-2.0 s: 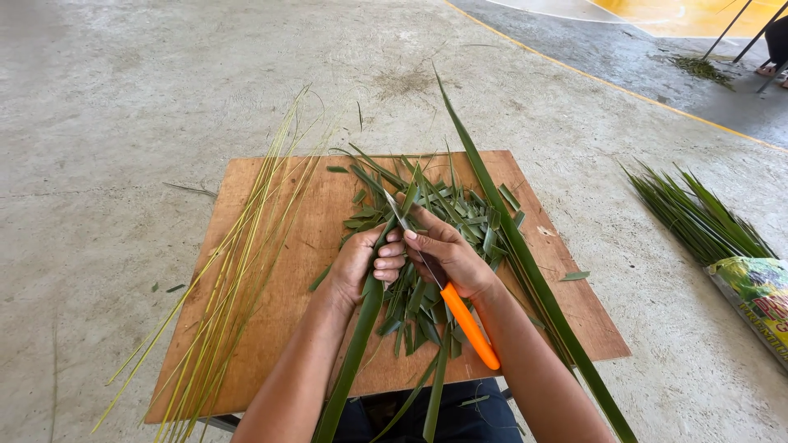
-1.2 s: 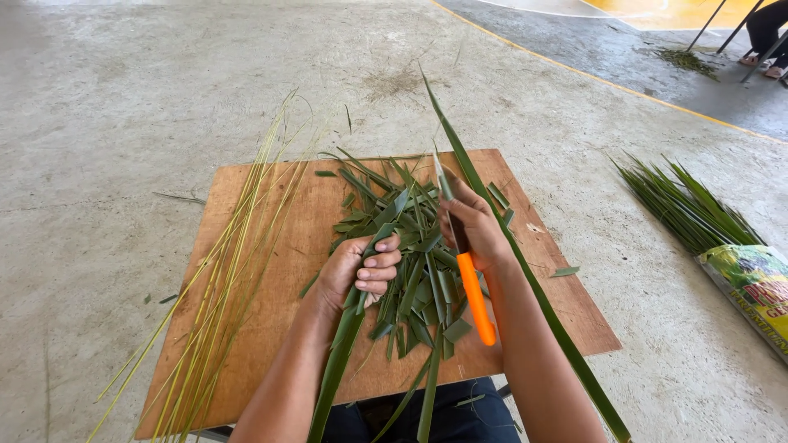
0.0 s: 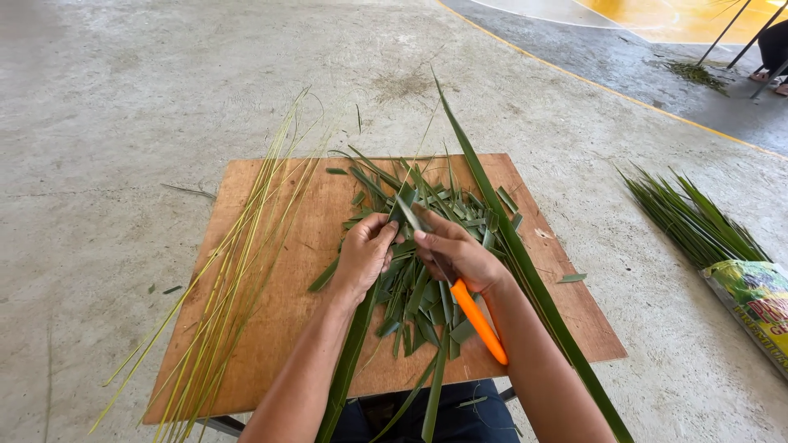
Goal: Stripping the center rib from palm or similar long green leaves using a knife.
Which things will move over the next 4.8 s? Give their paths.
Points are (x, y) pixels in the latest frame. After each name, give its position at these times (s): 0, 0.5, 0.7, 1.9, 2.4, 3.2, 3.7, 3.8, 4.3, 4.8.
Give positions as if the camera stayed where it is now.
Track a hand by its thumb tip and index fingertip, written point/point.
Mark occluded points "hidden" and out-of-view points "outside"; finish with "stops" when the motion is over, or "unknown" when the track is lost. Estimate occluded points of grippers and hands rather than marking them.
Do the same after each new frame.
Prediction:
orange-handled knife: (457, 285) (449, 288) (445, 291) (453, 290) (448, 290) (453, 284) (464, 271) (466, 272) (450, 292) (449, 291)
right hand: (420, 234)/(412, 203) (410, 237)/(400, 208) (406, 237)/(409, 198) (418, 237)/(397, 212) (407, 237)/(396, 214) (418, 228)/(428, 189) (438, 215)/(448, 182) (441, 214)/(448, 185) (413, 238)/(401, 213) (414, 234)/(400, 209)

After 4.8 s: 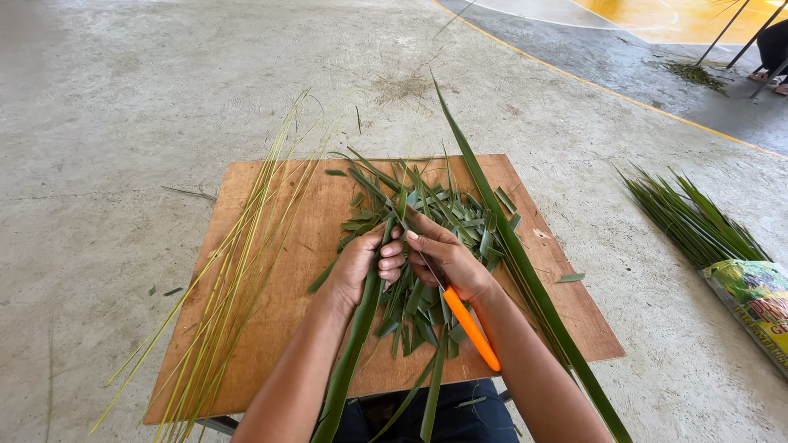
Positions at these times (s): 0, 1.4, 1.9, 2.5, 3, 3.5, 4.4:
orange-handled knife: (447, 292) (478, 260) (469, 269) (450, 292) stops
partly stripped green palm leaf: (374, 273) (409, 276) (392, 274) (370, 277) (368, 280) (362, 279) (371, 281)
left hand: (391, 228)/(391, 236) (422, 246)/(432, 255) (409, 237)/(416, 244) (388, 222)/(396, 233) (387, 224)/(390, 228) (380, 225)/(388, 230) (392, 227)/(394, 240)
right hand: (412, 234)/(399, 210) (463, 197)/(446, 189) (451, 202)/(440, 191) (408, 242)/(398, 212) (415, 235)/(397, 211) (414, 238)/(395, 215) (409, 236)/(396, 211)

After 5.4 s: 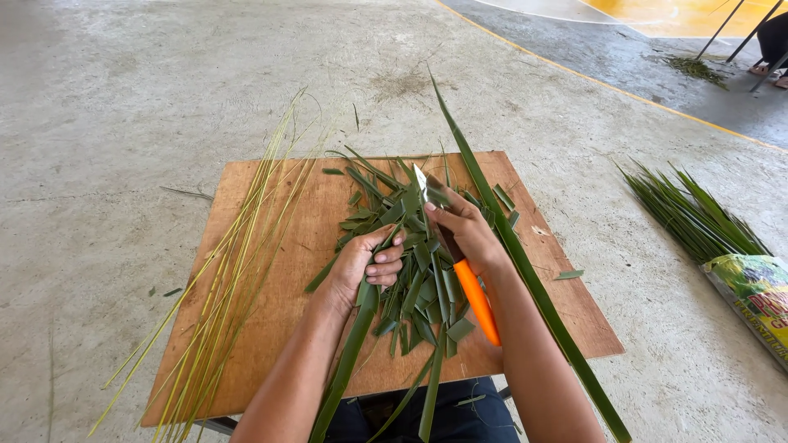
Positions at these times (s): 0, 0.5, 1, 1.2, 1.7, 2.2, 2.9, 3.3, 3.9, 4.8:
orange-handled knife: (459, 262) (466, 264) (446, 283) (447, 283) (458, 277) (461, 260) (450, 284) (445, 283) (460, 258) (451, 266)
partly stripped green palm leaf: (369, 281) (367, 277) (372, 274) (372, 275) (380, 268) (387, 268) (373, 269) (364, 275) stops
left hand: (393, 231)/(393, 243) (387, 230)/(385, 238) (389, 228)/(386, 238) (391, 234)/(385, 241) (391, 221)/(399, 238) (400, 234)/(409, 242) (391, 224)/(400, 233) (386, 232)/(390, 234) (389, 237)/(394, 242) (391, 240)/(381, 248)
right hand: (425, 210)/(420, 195) (444, 200)/(436, 179) (407, 231)/(392, 214) (405, 233)/(395, 204) (434, 213)/(416, 193) (441, 193)/(436, 204) (416, 225)/(409, 222) (405, 227)/(404, 200) (436, 203)/(439, 178) (414, 213)/(407, 191)

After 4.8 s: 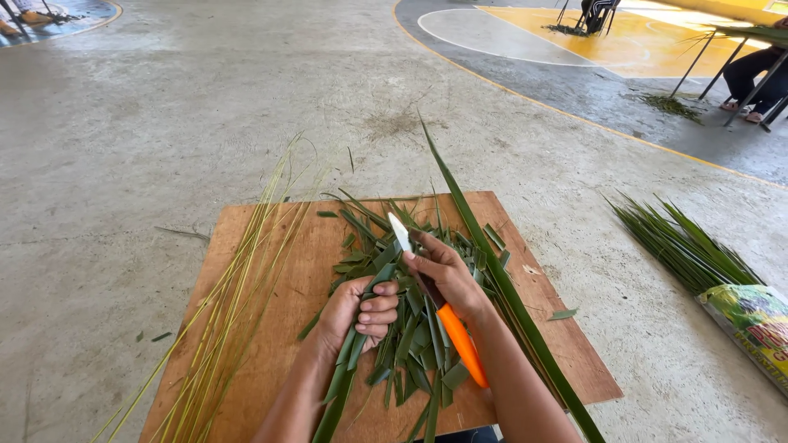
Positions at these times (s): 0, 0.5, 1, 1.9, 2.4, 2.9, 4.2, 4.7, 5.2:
orange-handled knife: (443, 308) (468, 292) (451, 310) (439, 330) (441, 328) (440, 330) (444, 321) (454, 308) (442, 332)
partly stripped green palm leaf: (357, 322) (356, 321) (378, 318) (368, 319) (371, 317) (371, 323) stops
left hand: (383, 283)/(373, 291) (383, 286)/(372, 290) (390, 275)/(403, 292) (382, 266)/(391, 275) (385, 267)/(391, 281) (381, 263)/(389, 279) (387, 281)/(388, 290) stops
right hand: (406, 256)/(399, 234) (452, 229)/(440, 212) (423, 250)/(402, 230) (399, 275)/(391, 278) (403, 273)/(389, 267) (406, 272)/(384, 253) (408, 268)/(407, 245) (429, 247)/(419, 235) (401, 277)/(386, 253)

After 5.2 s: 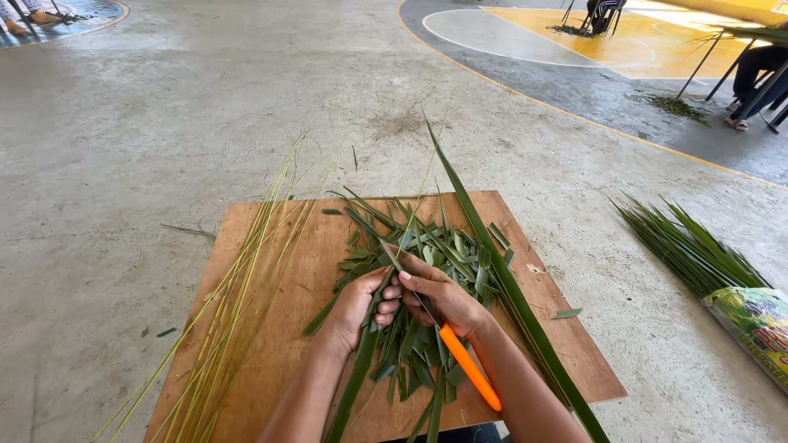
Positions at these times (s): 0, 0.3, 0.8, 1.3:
orange-handled knife: (445, 329) (447, 320) (452, 318) (461, 307)
partly stripped green palm leaf: (371, 322) (367, 325) (385, 320) (399, 316)
left hand: (388, 272)/(391, 281) (392, 276)/(389, 286) (403, 274)/(407, 290) (409, 282)/(419, 292)
right hand: (404, 274)/(389, 251) (411, 266)/(404, 238) (422, 257)/(402, 244) (441, 242)/(421, 233)

